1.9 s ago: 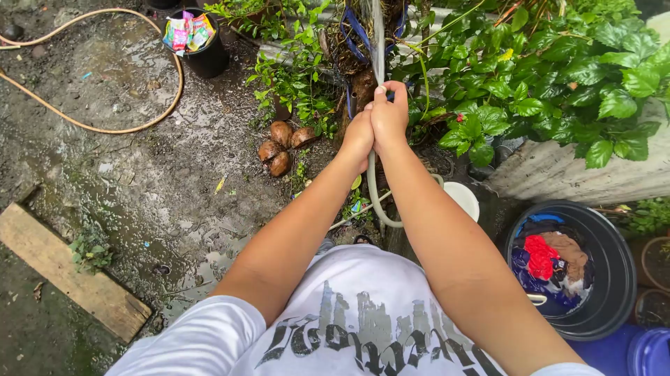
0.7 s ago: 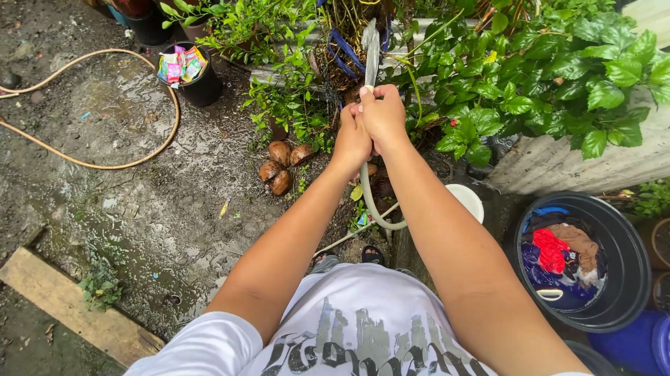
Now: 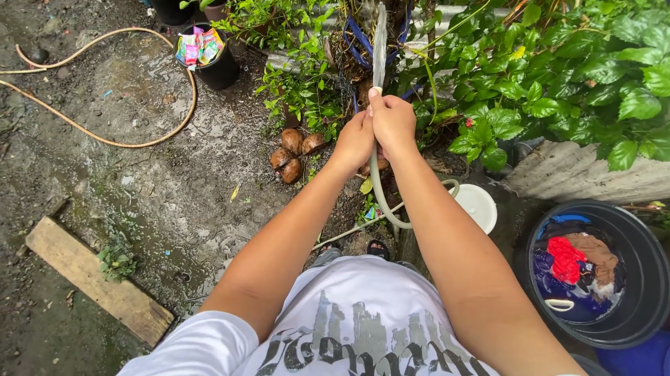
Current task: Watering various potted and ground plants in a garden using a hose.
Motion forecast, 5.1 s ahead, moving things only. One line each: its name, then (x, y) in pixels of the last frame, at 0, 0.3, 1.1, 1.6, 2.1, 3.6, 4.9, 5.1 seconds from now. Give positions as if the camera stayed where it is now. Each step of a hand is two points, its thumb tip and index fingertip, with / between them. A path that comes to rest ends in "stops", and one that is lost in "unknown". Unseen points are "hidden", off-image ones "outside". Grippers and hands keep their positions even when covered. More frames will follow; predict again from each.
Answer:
pale green garden hose: (379, 194) (379, 192) (382, 186) (382, 191) (381, 196) (407, 207) (362, 277) (368, 275)
left hand: (371, 111)/(383, 119) (370, 112)/(379, 111) (371, 118)/(382, 117) (371, 121)/(378, 117) (376, 123)/(380, 112) (308, 178)/(296, 163) (238, 192)/(224, 168) (247, 186)/(233, 164)
right hand: (373, 91)/(370, 111) (372, 91)/(370, 112) (376, 95)/(380, 88) (377, 95)/(381, 92) (382, 94)/(386, 92) (353, 141)/(353, 138) (294, 157)/(299, 151) (296, 152)/(300, 146)

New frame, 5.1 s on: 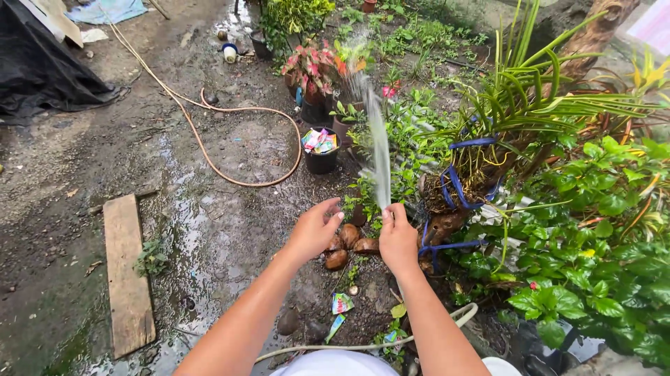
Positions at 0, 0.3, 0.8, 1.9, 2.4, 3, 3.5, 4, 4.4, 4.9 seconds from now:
pale green garden hose: (396, 343) (403, 291) (407, 292) (408, 303) (413, 307) (416, 307) (415, 306) (414, 304) (413, 304) (402, 336)
left hand: (342, 216)/(338, 200) (350, 213)/(347, 195) (373, 217)/(371, 200) (389, 226)/(385, 211) (388, 228)/(384, 212) (396, 229)/(396, 217) (395, 231)/(396, 219) (395, 232)/(395, 222) (397, 233)/(396, 223) (371, 204)/(378, 199)
right hand: (385, 212)/(388, 211) (389, 211)/(391, 211) (396, 211)/(398, 211) (397, 222)/(400, 223) (406, 223)/(409, 225) (414, 217)/(416, 219) (412, 215)/(414, 217) (411, 215)/(413, 218) (410, 214)/(411, 216) (382, 214)/(384, 215)

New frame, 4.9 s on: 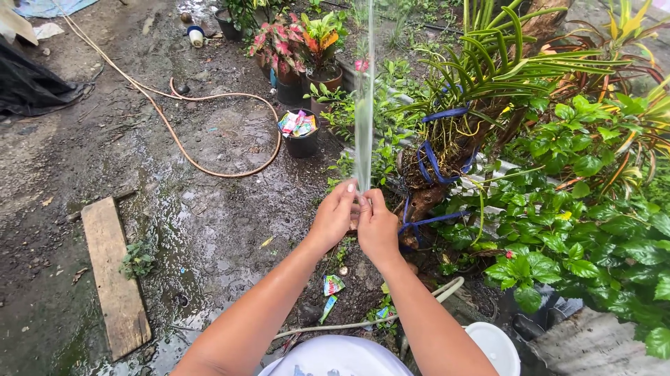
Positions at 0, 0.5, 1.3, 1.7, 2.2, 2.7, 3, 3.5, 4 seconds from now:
pale green garden hose: (389, 320) (381, 317) (361, 319) stops
left hand: (350, 188)/(358, 182) (335, 187)/(322, 175) (303, 193)/(274, 184) (302, 197)/(277, 187) (307, 200)/(284, 187) (307, 199)/(289, 186) stops
right hand: (362, 198)/(364, 199) (343, 200)/(343, 199) (309, 212)/(309, 212) (309, 220)/(311, 217) (326, 210)/(328, 210) (314, 210)/(315, 210) (311, 212)/(311, 207) (312, 212)/(311, 209) (314, 212)/(317, 212)

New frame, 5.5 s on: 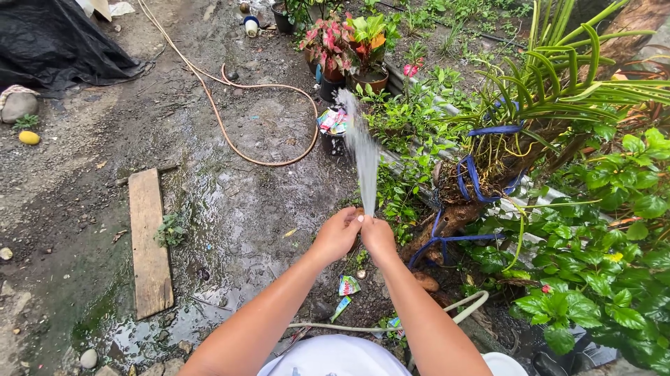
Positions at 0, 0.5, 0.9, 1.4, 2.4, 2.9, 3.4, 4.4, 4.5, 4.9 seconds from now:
pale green garden hose: (387, 329) (388, 330) (388, 330) (388, 332) (395, 330) (395, 328) (439, 297) (403, 338) stops
left hand: (360, 219)/(354, 209) (361, 220)/(355, 210) (363, 219)/(358, 209) (364, 220)/(360, 212) (364, 219)/(362, 213) (365, 220)/(360, 212) (365, 218)/(364, 211) (365, 194)/(360, 184) (366, 190)/(361, 179) (368, 187)/(363, 175)
right hand: (366, 214)/(359, 226) (358, 220)/(354, 224) (354, 219)/(352, 225) (357, 219)/(355, 224) (383, 212)/(382, 226) (380, 216)/(379, 231) (373, 223)/(371, 236) (379, 205)/(376, 224) stops

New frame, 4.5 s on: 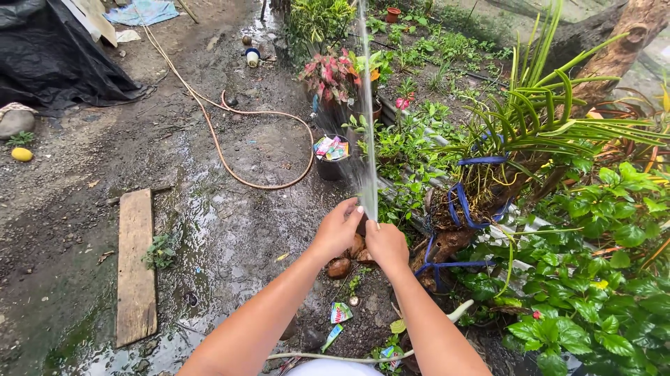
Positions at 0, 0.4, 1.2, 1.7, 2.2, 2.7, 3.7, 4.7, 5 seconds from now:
left hand: (360, 210)/(355, 200) (362, 207)/(357, 196) (362, 206)/(357, 194) (365, 210)/(357, 197) (367, 211)/(358, 198) (367, 212)/(360, 198) (367, 204)/(359, 191) (363, 194)/(355, 184) (364, 189)/(357, 179)
right hand: (373, 222)/(371, 239) (369, 223)/(369, 241) (369, 222)/(367, 241) (372, 224)/(372, 243) (373, 226)/(372, 246) (374, 227)/(374, 246) (384, 206)/(385, 225) (392, 198)/(394, 217) (398, 194)/(400, 215)

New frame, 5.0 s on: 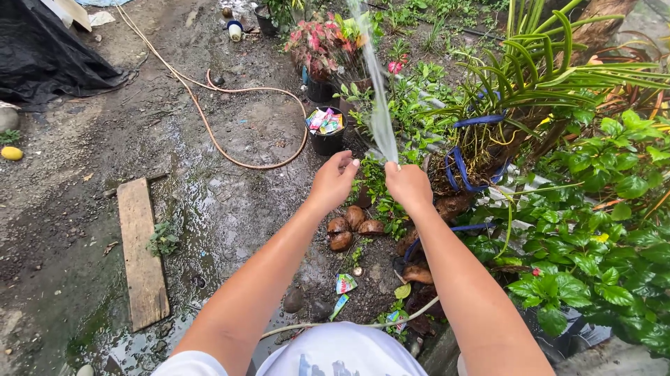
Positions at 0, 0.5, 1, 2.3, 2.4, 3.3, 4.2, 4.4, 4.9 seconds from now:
pale green garden hose: (410, 317) (414, 321) (422, 335) (432, 305) (427, 306) (416, 348) (443, 343) (431, 360) (430, 374)
left hand: (356, 162)/(349, 152) (357, 160)/(349, 149) (375, 190)/(367, 177) (463, 232)/(460, 233) (465, 234)/(456, 228) (458, 247)/(460, 237) (489, 287)/(500, 264) (486, 289)/(497, 265) (486, 295)/(498, 271)
right hand: (392, 163)/(396, 185) (395, 164)/(399, 184) (391, 191)/(394, 209) (476, 225)/(477, 228) (478, 225)/(472, 230) outside (442, 339)/(443, 325) (441, 357)/(449, 347) outside

